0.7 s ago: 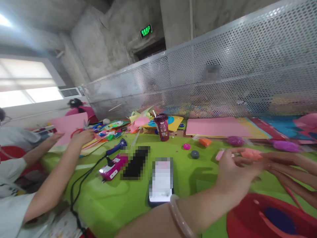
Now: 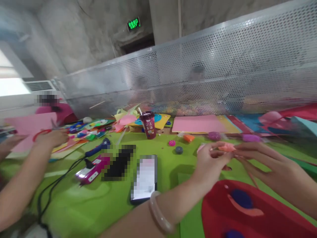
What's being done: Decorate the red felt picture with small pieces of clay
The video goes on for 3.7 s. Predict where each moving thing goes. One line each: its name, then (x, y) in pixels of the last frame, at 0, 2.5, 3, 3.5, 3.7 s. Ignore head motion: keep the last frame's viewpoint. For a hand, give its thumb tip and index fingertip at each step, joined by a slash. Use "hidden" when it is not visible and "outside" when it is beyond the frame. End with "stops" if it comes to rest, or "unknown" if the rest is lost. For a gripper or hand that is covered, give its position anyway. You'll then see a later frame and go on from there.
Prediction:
small pink clay dot: hidden (227, 184) (224, 184) (230, 181) (230, 175)
pinch of pale pink clay: (214, 149) (214, 156) (214, 157) (212, 154) (211, 154)
left hand: (236, 153)/(228, 145) (223, 160)/(225, 158) (224, 160)/(226, 158) (222, 157)/(223, 155) (221, 156)/(221, 154)

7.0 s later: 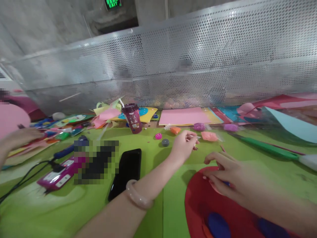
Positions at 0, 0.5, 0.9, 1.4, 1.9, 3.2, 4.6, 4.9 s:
pinch of pale pink clay: (190, 138) (189, 137) (197, 136) (210, 145) stops
left hand: (196, 137)/(196, 136) (197, 136)/(197, 136) (200, 134)/(202, 138) (221, 146)/(220, 144) (222, 146)/(222, 141) (220, 145)/(221, 140) (217, 146)/(216, 138) (218, 147)/(216, 137)
right hand: (212, 175)/(208, 185) (213, 174)/(210, 185) (214, 177)/(207, 184) (222, 147)/(213, 143) (224, 148)/(216, 148) (221, 147)/(211, 147) (220, 149)/(216, 151) (219, 148)/(214, 149)

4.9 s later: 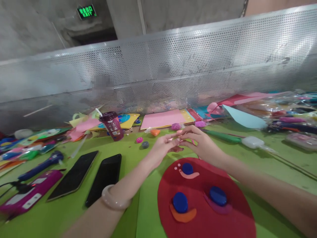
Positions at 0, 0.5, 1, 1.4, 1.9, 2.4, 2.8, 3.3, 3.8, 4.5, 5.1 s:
small pink clay dot: hidden hidden hidden hidden hidden hidden hidden hidden (177, 140) (178, 138) (196, 176)
pinch of pale pink clay: (176, 139) (177, 139) (177, 140) (176, 140) (176, 139) (177, 141) (174, 140) (174, 141) (171, 140) (171, 139) (168, 137)
left hand: (181, 140)/(183, 132) (182, 140)/(183, 135) (183, 140)/(183, 135) (182, 139)/(183, 134) (181, 138)/(182, 134) (183, 140)/(183, 136) (183, 139)/(183, 135) (182, 139)/(183, 135) (183, 139)/(184, 135) (181, 139)/(182, 135) (175, 139)/(175, 136)
right hand: (182, 140)/(178, 142) (182, 140)/(182, 143) (182, 140)/(183, 143) (181, 141)/(183, 142) (183, 139)/(177, 134) (181, 142)/(177, 139) (183, 142)/(176, 139) (183, 141)/(176, 137) (183, 142)/(176, 138) (183, 141)/(178, 138) (194, 178)/(197, 182)

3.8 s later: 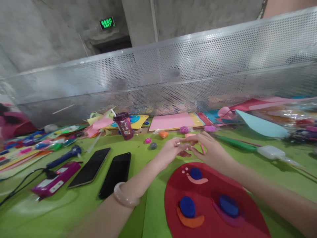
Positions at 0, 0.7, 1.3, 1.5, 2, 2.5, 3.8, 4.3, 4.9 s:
small pink clay dot: (186, 143) (187, 142) (206, 183) (205, 186) (211, 192) (211, 196) stops
pinch of pale pink clay: (180, 143) (180, 142) (177, 141) (177, 142) (175, 142) (177, 143) (177, 143) (178, 142) (200, 154)
left hand: (192, 144)/(193, 140) (190, 143)/(191, 139) (184, 143)/(183, 140) (183, 143)/(183, 140) (181, 143)/(182, 141) (183, 144)/(183, 142) (184, 144)/(186, 143) (185, 142)/(187, 143) (207, 154)/(203, 141)
right hand: (192, 146)/(186, 142) (192, 145)/(187, 142) (203, 184)/(207, 189) (207, 183)/(207, 192) (211, 193)/(211, 196) (210, 196)/(208, 199) (205, 193)/(218, 186) (204, 181)/(216, 179) (207, 155)/(203, 155)

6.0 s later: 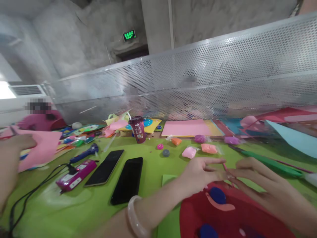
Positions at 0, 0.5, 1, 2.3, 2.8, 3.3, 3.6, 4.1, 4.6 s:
small pink clay dot: hidden (225, 173) (223, 171) (238, 181) (226, 198) (236, 220) (231, 234) (232, 228) (232, 230)
pinch of pale pink clay: (223, 173) (220, 171) (218, 169) (204, 162) (196, 157) (193, 155) stops
left hand: (233, 175)/(228, 159) (230, 173)/(228, 159) (224, 171)/(225, 158) (217, 163)/(215, 154) (212, 158)/(208, 153) (206, 154)/(206, 154) (207, 155)/(206, 154) (208, 156)/(207, 154) (208, 157)/(207, 155)
right hand: (235, 176)/(230, 178) (235, 182)/(223, 178) (235, 181)/(225, 177) (239, 182)/(239, 183) (228, 195)/(229, 200) (230, 223)/(238, 226) (231, 233)/outside (231, 225)/(232, 230) (229, 228)/(229, 232)

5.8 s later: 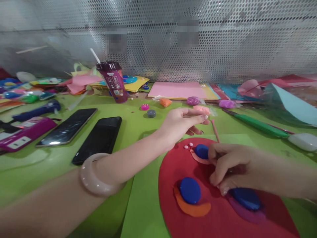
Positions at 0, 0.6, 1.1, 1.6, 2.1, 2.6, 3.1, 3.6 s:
pinch of pale pink clay: (190, 115) (190, 115) (191, 115) (201, 118) (205, 114) (206, 120) (215, 113) (210, 116)
left hand: (209, 115)/(208, 115) (209, 116)/(207, 115) (209, 116)/(207, 115) (220, 119)/(219, 117) (215, 110)/(212, 108) (222, 118)/(215, 108) (222, 117)/(216, 102) (218, 117)/(213, 101)
right hand: (217, 188)/(216, 190) (210, 181)/(224, 180) (211, 179)/(225, 178) (228, 131)/(226, 130) (211, 119)/(206, 123) (215, 124)/(208, 128) (234, 121)/(223, 124) (232, 120)/(217, 121)

